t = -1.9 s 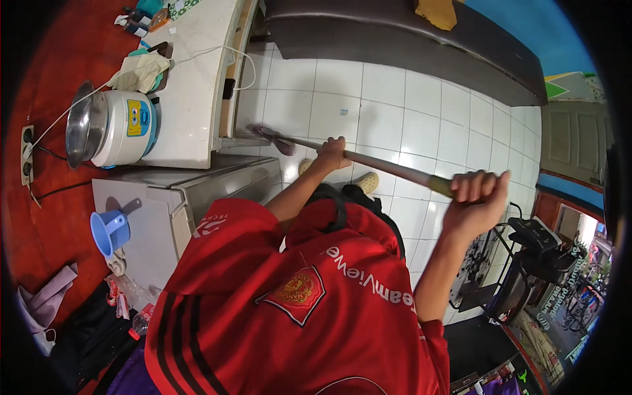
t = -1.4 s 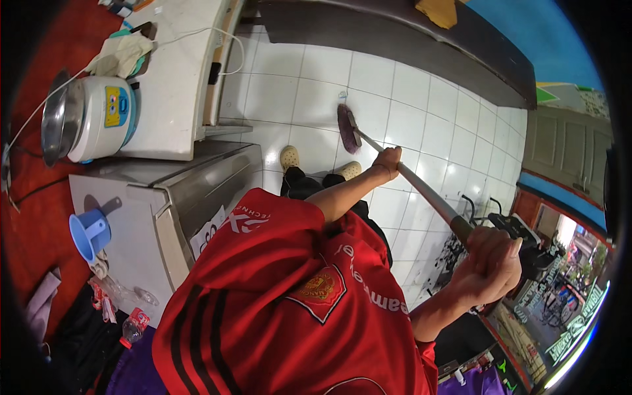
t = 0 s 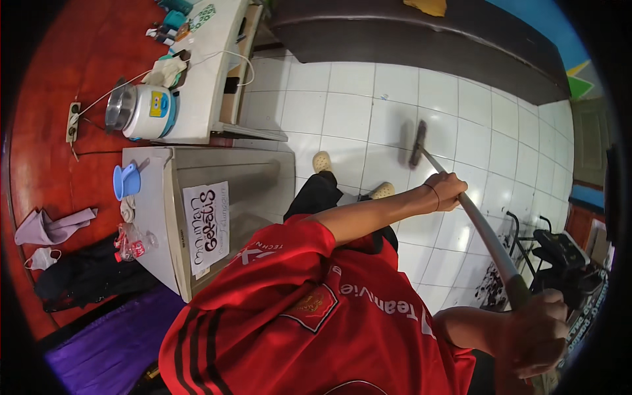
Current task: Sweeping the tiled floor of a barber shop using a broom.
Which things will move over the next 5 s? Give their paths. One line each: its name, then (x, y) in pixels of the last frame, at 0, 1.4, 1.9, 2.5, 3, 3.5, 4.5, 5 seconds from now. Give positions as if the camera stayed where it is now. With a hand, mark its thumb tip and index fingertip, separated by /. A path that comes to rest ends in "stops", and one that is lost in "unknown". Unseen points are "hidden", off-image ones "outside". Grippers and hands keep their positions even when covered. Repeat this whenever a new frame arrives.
long-handled broom: (460, 195) (308, 49) (269, 85) (275, 54) (324, 105) (410, 108) (282, 51) (354, 54)
left hand: (455, 197)/(452, 194) (348, 80)/(347, 80) (293, 105)/(291, 108) (327, 76)/(319, 82) (334, 124)/(332, 121) (412, 142)/(407, 138) (301, 77)/(293, 73) (370, 94)/(362, 89)

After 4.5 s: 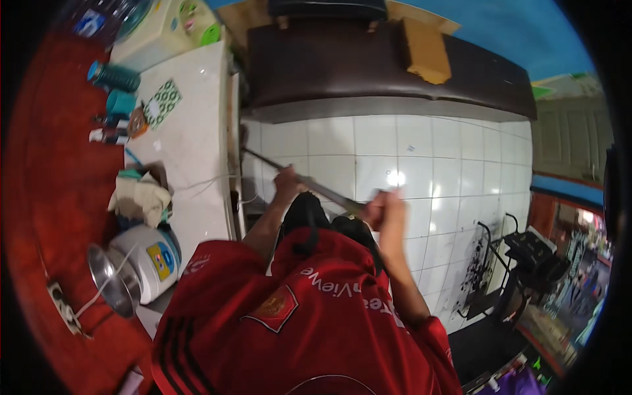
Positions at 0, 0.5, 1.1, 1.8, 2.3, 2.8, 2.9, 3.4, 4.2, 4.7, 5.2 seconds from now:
long-handled broom: (308, 183) (415, 225) (306, 177) (320, 188) (370, 216) (305, 198) (286, 193) (346, 215) (350, 217) (468, 251) (467, 262)
left hand: (308, 180)/(297, 173) (406, 229)/(398, 224) (285, 173)/(281, 170) (304, 185)/(296, 182) (364, 210)/(354, 209) (298, 186)/(290, 188) (281, 183)/(273, 183) (355, 205)/(342, 206) (330, 206)/(328, 201) (449, 239)/(442, 237) (448, 252)/(445, 250)
right hand: (394, 195)/(379, 219) (527, 333)/(509, 329) (389, 207)/(377, 222) (412, 244)/(395, 251) (492, 302)/(460, 294) (397, 232)/(379, 243) (347, 216)/(342, 229) (445, 303)/(425, 309) (436, 261)/(421, 273) (503, 320)/(501, 322) (539, 354)/(531, 347)

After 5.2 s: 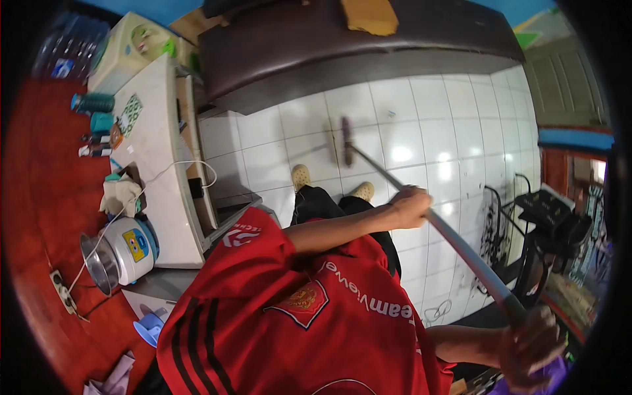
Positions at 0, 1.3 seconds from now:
long-handled broom: (431, 215) (381, 247)
left hand: (423, 211)/(417, 209) (382, 245)/(382, 240)
right hand: (550, 356)/(538, 345) outside/(479, 371)

